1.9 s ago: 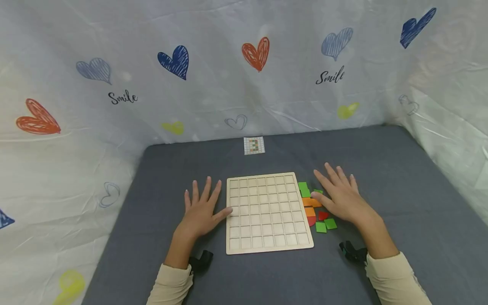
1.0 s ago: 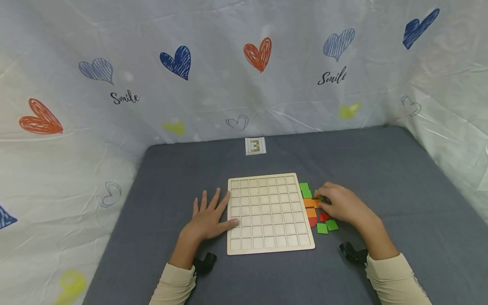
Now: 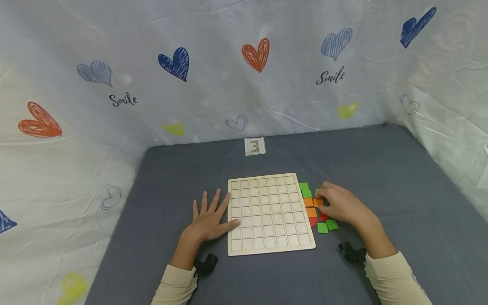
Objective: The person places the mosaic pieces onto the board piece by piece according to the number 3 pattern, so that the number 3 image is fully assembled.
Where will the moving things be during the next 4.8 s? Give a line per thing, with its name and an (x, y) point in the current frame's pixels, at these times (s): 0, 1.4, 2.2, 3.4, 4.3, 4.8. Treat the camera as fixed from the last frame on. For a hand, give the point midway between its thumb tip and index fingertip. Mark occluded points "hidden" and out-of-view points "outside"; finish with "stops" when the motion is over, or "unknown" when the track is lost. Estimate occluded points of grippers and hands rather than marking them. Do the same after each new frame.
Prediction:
orange square tile: (318, 202) (280, 199) (269, 196) (254, 192) stops
right hand: (316, 206) (277, 201) (267, 199) (251, 195) (264, 204) (296, 195)

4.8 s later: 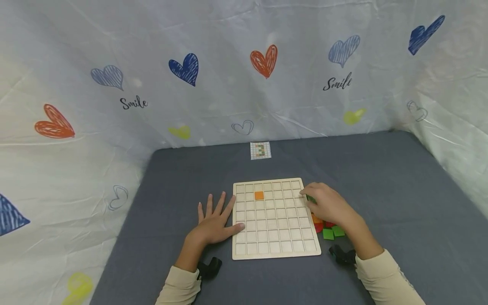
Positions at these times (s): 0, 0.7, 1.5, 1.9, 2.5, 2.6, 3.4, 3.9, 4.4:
green square tile: (325, 198) (325, 197) (303, 194) (291, 194) (279, 195) (277, 195) (268, 195) stops
right hand: (302, 200) (322, 196) (300, 196) (289, 196) (277, 195) (275, 195) (266, 196) (276, 196) (308, 205)

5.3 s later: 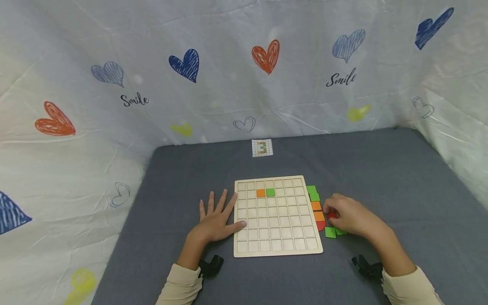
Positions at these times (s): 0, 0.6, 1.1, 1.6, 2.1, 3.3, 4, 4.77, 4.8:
red quarter-circle tile: (333, 215) (332, 212) (330, 208) (312, 201) (298, 197) (281, 192) stops
right hand: (327, 218) (327, 213) (323, 209) (306, 203) (292, 199) (276, 193) (278, 196) (307, 189) (308, 189)

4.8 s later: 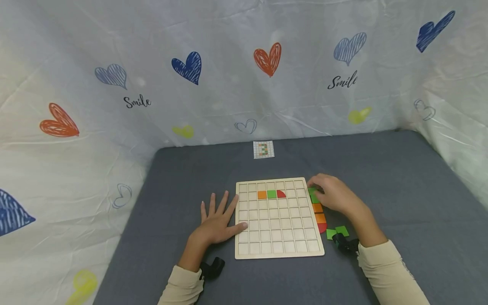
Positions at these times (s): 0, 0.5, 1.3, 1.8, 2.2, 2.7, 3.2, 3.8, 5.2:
green square tile: (312, 191) (313, 192) (313, 195) (317, 193) (307, 195) (295, 202) (290, 203) (285, 203) (283, 203)
right hand: (309, 191) (308, 194) (308, 195) (313, 193) (303, 196) (292, 203) (287, 205) (285, 207) (296, 205)

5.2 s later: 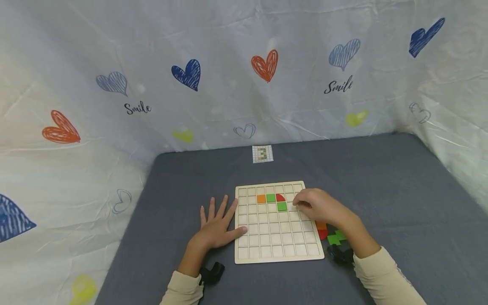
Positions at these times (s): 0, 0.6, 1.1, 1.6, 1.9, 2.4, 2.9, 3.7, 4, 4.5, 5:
orange square tile: hidden hidden (318, 215) (318, 215) (319, 212) (308, 215) (296, 217) (283, 217) stops
right hand: (294, 208) (317, 219) (319, 218) (317, 216) (317, 214) (307, 217) (296, 217) (283, 218) (282, 218) (283, 219) (284, 222)

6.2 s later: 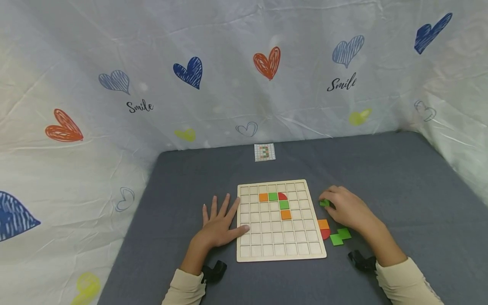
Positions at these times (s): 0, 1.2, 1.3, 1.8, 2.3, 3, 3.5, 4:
green square tile: (325, 203) (296, 219) (291, 221) (281, 222) (278, 222) (275, 217) stops
right hand: (321, 206) (292, 220) (287, 222) (278, 223) (275, 224) (275, 220) (281, 219) (286, 218)

